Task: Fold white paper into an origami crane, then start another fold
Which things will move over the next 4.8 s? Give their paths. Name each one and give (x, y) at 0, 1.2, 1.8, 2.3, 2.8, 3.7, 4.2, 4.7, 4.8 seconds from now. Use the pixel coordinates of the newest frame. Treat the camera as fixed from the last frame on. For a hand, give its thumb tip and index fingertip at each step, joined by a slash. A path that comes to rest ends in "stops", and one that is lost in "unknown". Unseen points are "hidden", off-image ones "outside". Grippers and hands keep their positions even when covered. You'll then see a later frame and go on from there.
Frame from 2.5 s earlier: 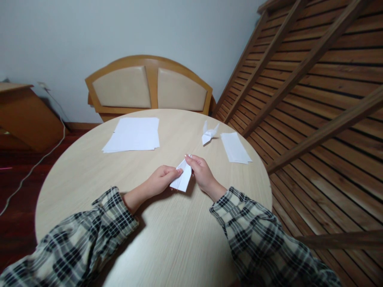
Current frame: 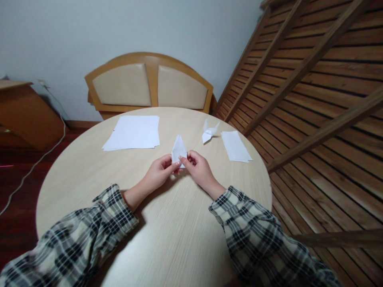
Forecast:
left hand: (182, 163)/(181, 166) (183, 166)/(180, 170) (182, 166)/(179, 169) (180, 166)/(181, 167) (179, 163)/(180, 164) (176, 160)/(179, 157) (176, 157)/(175, 163) (179, 160)/(178, 167) (180, 161)/(178, 168)
right hand: (180, 157)/(182, 161) (186, 157)/(185, 142) (181, 160)/(181, 155) (184, 161)/(178, 161) (183, 162)/(176, 161) (185, 160)/(177, 158) (184, 163)/(174, 163) (181, 154)/(187, 161) (181, 155)/(187, 162)

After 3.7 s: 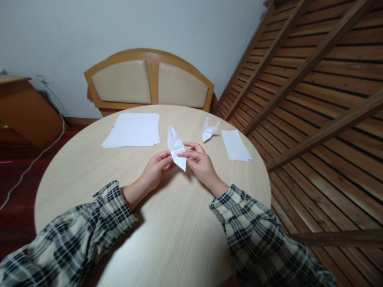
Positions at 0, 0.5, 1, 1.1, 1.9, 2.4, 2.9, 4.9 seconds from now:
white folded paper crane in progress: (177, 149) (175, 153) (179, 156) (180, 156) (181, 159) (180, 158) (180, 159) (174, 157)
left hand: (176, 158)/(179, 155) (176, 154)/(175, 161) (179, 158)/(177, 164) stops
right hand: (184, 158)/(177, 156) (184, 161)/(174, 161) (181, 152)/(186, 159) (181, 153)/(187, 160) (181, 154)/(181, 164) (182, 153)/(183, 164) (180, 157)/(179, 164) (175, 157)/(177, 166)

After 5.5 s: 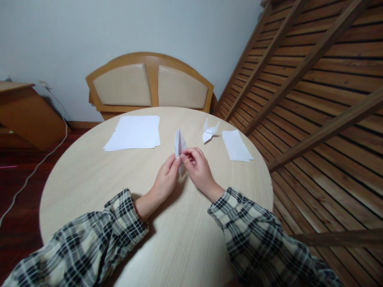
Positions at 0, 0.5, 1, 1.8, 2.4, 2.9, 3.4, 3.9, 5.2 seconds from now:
white folded paper crane in progress: (180, 149) (182, 154) (184, 157) (184, 158) (186, 161) (183, 157) stops
left hand: (181, 159)/(186, 157) (182, 160)/(183, 160) (184, 162)/(186, 162) (183, 162)/(185, 162) (187, 165)/(189, 163) (183, 162)/(185, 164) (180, 160)/(182, 160) (177, 157)/(180, 158) (181, 158)/(179, 164)
right hand: (183, 156)/(183, 155) (189, 154)/(190, 143) (189, 154)/(189, 142) (187, 156)/(188, 152) (184, 156)/(186, 155) (184, 159)/(183, 158) (183, 163)/(180, 161) (186, 160)/(180, 158) (183, 154)/(188, 162)

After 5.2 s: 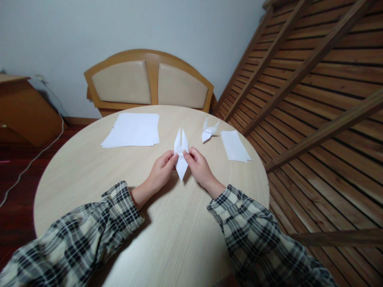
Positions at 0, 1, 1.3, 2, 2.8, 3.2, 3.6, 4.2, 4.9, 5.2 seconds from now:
white folded paper crane in progress: (181, 155) (182, 157) (180, 157) (180, 158) (180, 156) (182, 155) (182, 151) (179, 150) (190, 168) (190, 168)
left hand: (180, 156)/(178, 162) (182, 158)/(179, 165) (182, 158)/(180, 163) (181, 159)/(179, 164) (178, 155)/(176, 163) (181, 156)/(179, 163) (182, 158)/(178, 165) (176, 151)/(176, 158) (188, 165)/(185, 170) (185, 161)/(183, 169)
right hand: (182, 152)/(187, 160) (182, 154)/(187, 161) (181, 155)/(186, 162) (181, 155)/(184, 163) (183, 152)/(189, 162) (184, 151)/(190, 162) (187, 149)/(189, 161) (183, 153)/(188, 163) (189, 147)/(187, 150) (191, 146)/(189, 153)

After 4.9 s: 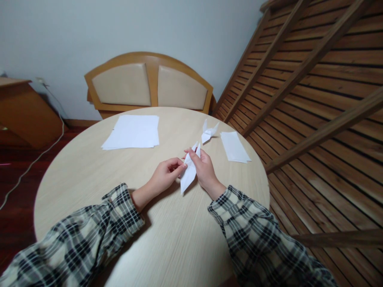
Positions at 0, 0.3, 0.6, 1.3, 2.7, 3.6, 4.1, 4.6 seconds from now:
white folded paper crane in progress: (190, 170) (190, 169) (190, 177) (189, 180) stops
left hand: (187, 166)/(185, 172) (185, 162)/(183, 170) (176, 153)/(175, 152) (177, 157)/(177, 155) (175, 157)/(175, 159) (171, 156)/(175, 158) (171, 157)/(175, 157) (174, 154)/(173, 158)
right hand: (189, 148)/(187, 152) (190, 147)/(189, 154) (183, 154)/(182, 161) (179, 160)/(177, 166) (179, 159)/(175, 164) (178, 159)/(175, 161) (179, 158)/(176, 160) (177, 160)/(174, 158)

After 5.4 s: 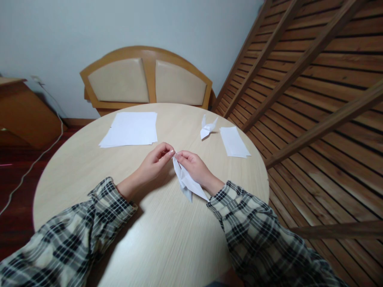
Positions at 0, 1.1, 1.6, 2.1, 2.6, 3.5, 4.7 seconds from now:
right hand: (174, 154)/(174, 161) (172, 164)/(173, 163) (171, 164)/(172, 162) (172, 163)/(173, 161) (173, 159)/(172, 158) (175, 157)/(174, 156) (181, 148)/(184, 156)

